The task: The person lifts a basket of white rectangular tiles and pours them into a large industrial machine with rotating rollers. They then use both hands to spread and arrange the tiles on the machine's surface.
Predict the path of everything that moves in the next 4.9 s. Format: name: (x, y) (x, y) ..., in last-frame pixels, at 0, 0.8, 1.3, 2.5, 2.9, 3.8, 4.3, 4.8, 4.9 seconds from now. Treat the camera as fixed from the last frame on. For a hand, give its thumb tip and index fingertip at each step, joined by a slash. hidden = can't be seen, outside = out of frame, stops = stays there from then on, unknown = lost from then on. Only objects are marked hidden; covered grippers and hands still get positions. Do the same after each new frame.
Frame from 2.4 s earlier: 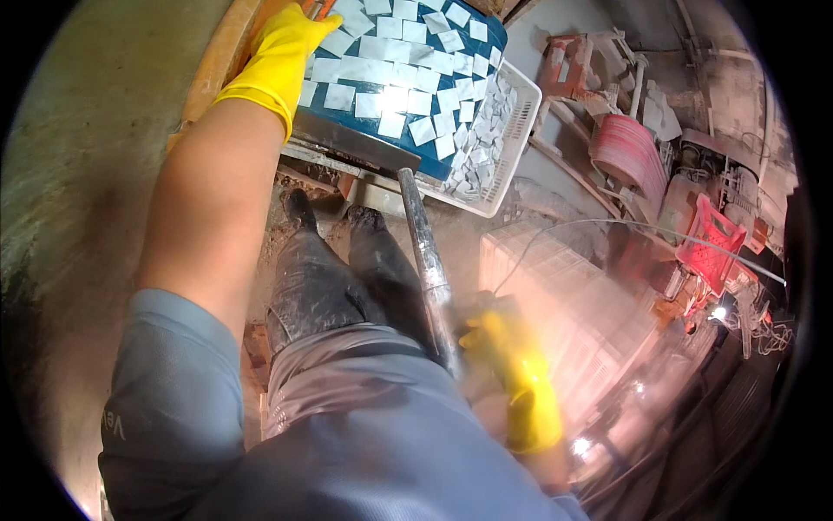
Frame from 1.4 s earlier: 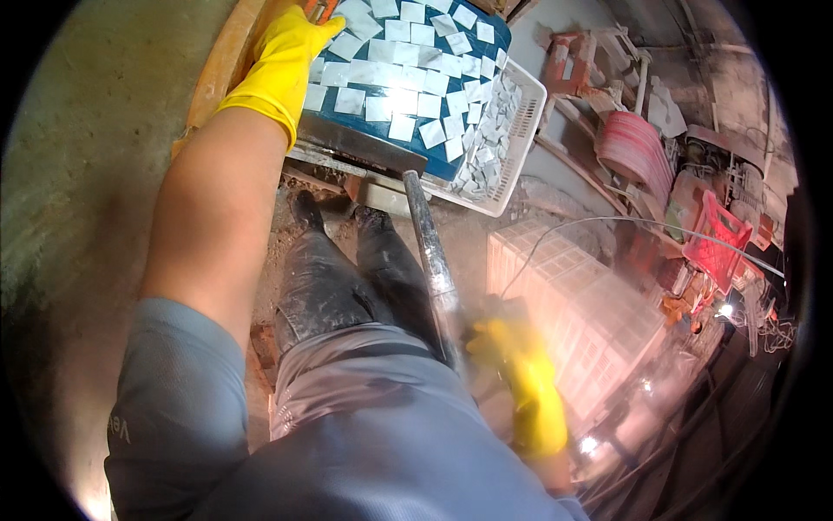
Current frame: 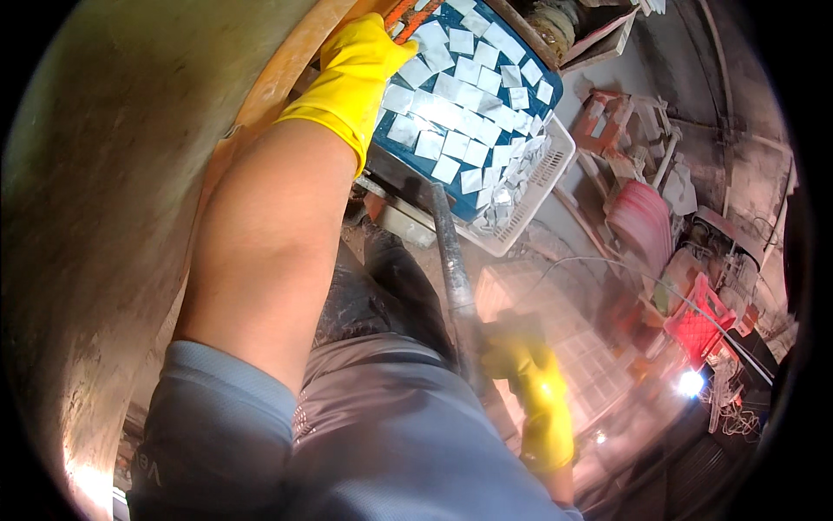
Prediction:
electric air blower with long taped nozzle: (469, 328) (464, 320) (479, 311) (512, 277) (511, 276) (512, 267) (515, 253) (511, 244) (507, 245)
left hand: (413, 47)/(375, 29) (418, 45)/(380, 29) (402, 44)/(363, 26) (391, 42)/(357, 29) (390, 43)/(356, 30) (386, 44)/(352, 28) (384, 43)/(346, 28) stops
right hand: (514, 338)/(499, 341) (511, 338)/(497, 337) (528, 325)/(513, 326) (556, 279)/(540, 291) (556, 283)/(538, 290) (553, 277)/(544, 286) (557, 260)/(549, 271) (551, 252)/(546, 267) (548, 253)/(544, 267)

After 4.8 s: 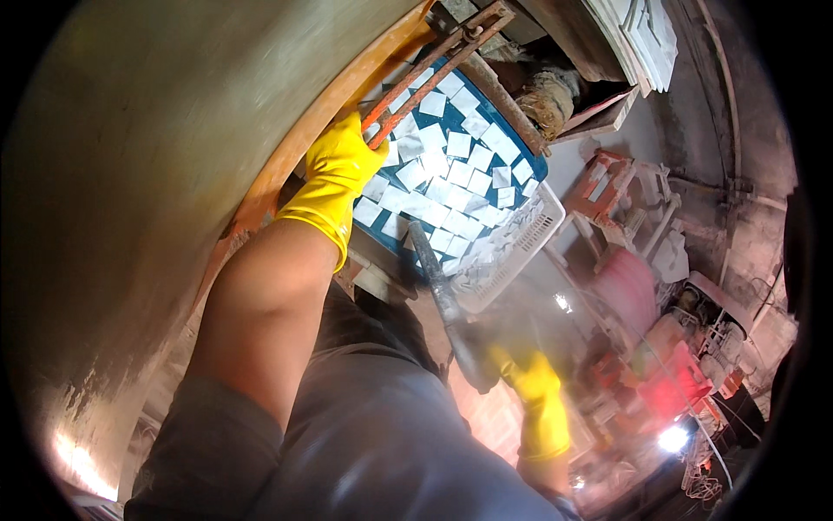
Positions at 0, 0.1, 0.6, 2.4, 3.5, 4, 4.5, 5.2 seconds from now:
electric air blower with long taped nozzle: (465, 335) (462, 335) (508, 268) hidden hidden hidden hidden hidden
left hand: (386, 143)/(358, 121) (383, 143)/(356, 120) (374, 148)/(355, 125) (365, 140)/(344, 101) (278, 391)/(278, 392) (252, 381)/(256, 382) (204, 359)/(203, 358) unknown
right hand: (493, 348)/(492, 354) (491, 348)/(491, 354) (541, 303)/(544, 284) (432, 243)/(462, 255) (268, 289)/(277, 273) (208, 274)/(208, 278) (52, 206)/(37, 184) (52, 83)/(61, 71)

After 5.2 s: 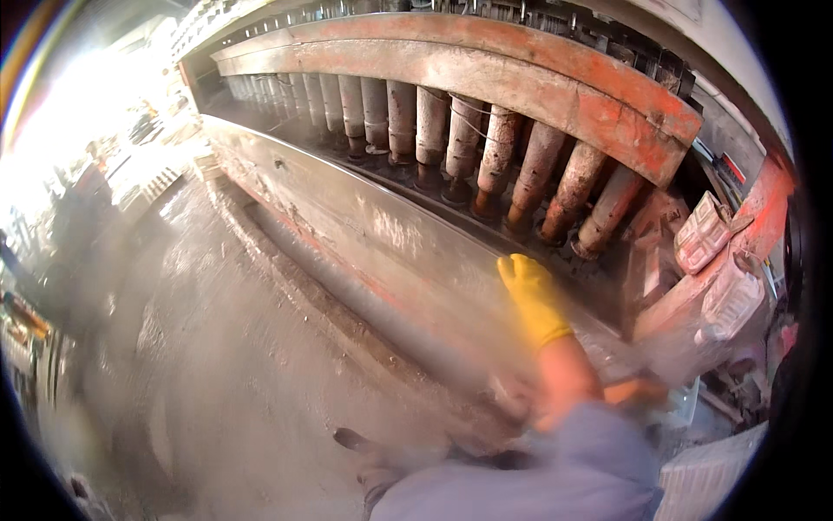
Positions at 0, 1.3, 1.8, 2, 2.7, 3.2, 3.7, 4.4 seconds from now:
right hand: (503, 260)/(516, 258) (276, 160)/(281, 143) (260, 154)/(269, 138) (253, 147)/(261, 141) (226, 139)/(239, 139) (229, 135)/(242, 134) (239, 129)/(245, 126) (272, 129)/(277, 134)

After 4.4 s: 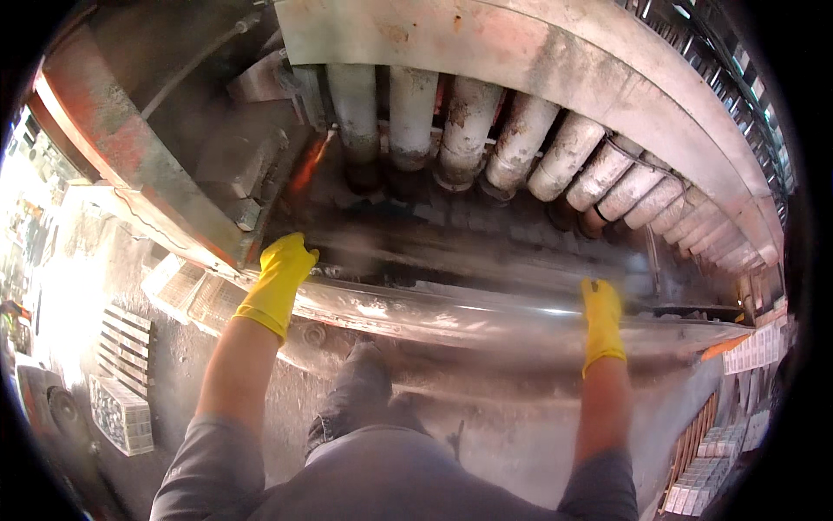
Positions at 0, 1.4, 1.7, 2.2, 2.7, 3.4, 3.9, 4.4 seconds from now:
left hand: (315, 251)/(298, 239) (319, 250)/(303, 237) (323, 255)/(314, 232) (385, 229)/(375, 205) (400, 253)/(390, 220) (342, 230)/(331, 205) (376, 250)/(369, 221) (342, 248)/(324, 224)
right hand: (587, 280)/(596, 287) (589, 264)/(595, 271) (586, 290)/(589, 287) (589, 318)/(590, 311) (585, 342)/(586, 334) (578, 367)/(580, 356) (576, 382)/(578, 371) (585, 351)/(586, 343)

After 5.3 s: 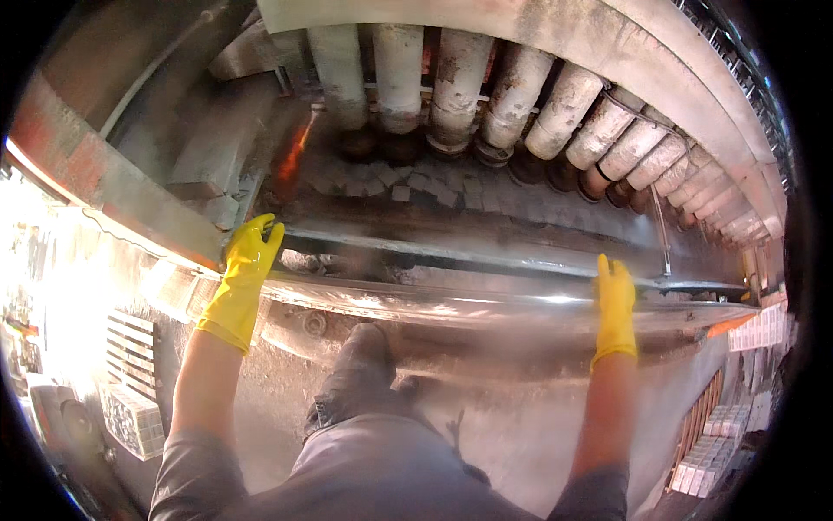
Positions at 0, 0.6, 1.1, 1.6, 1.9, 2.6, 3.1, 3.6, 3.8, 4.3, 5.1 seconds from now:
left hand: (280, 226)/(270, 216) (286, 195)/(277, 189) (290, 183)/(281, 176) (292, 178)/(283, 172) (290, 187)/(282, 181) (280, 216)/(271, 207) (277, 224)/(266, 214) (297, 252)/(290, 235) (305, 238)/(306, 221) (317, 220)/(327, 200) (317, 213)/(308, 193)
right hand: (601, 257)/(605, 265) (596, 237)/(603, 246) (595, 222)/(602, 232) (594, 215)/(603, 220) (596, 224)/(604, 231) (597, 255)/(606, 259) (601, 261)/(611, 261) (607, 292)/(620, 297) (589, 298)/(602, 305) (588, 317)/(600, 321) (592, 290)/(604, 296)

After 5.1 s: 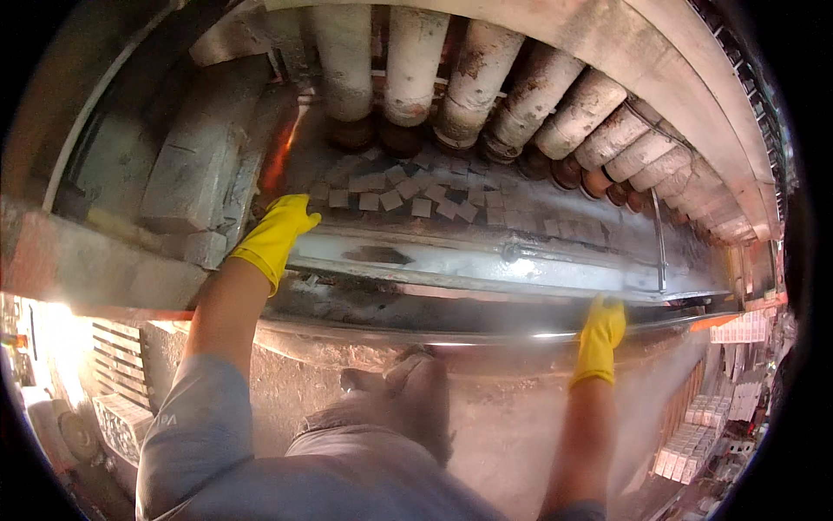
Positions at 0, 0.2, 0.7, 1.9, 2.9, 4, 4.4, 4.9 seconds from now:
left hand: (316, 218)/(304, 195) (312, 220)/(296, 196) (310, 211)/(297, 199) (323, 163)/(311, 156) (315, 198)/(302, 191) (335, 216)/(328, 198) (371, 162)/(368, 153) (375, 167)/(372, 162)
right hand: (600, 294)/(610, 300) (599, 285)/(611, 291) (603, 276)/(623, 278) (601, 228)/(614, 234) (601, 257)/(617, 262) (599, 297)/(611, 301) (595, 318)/(606, 319) (597, 326)/(607, 325)

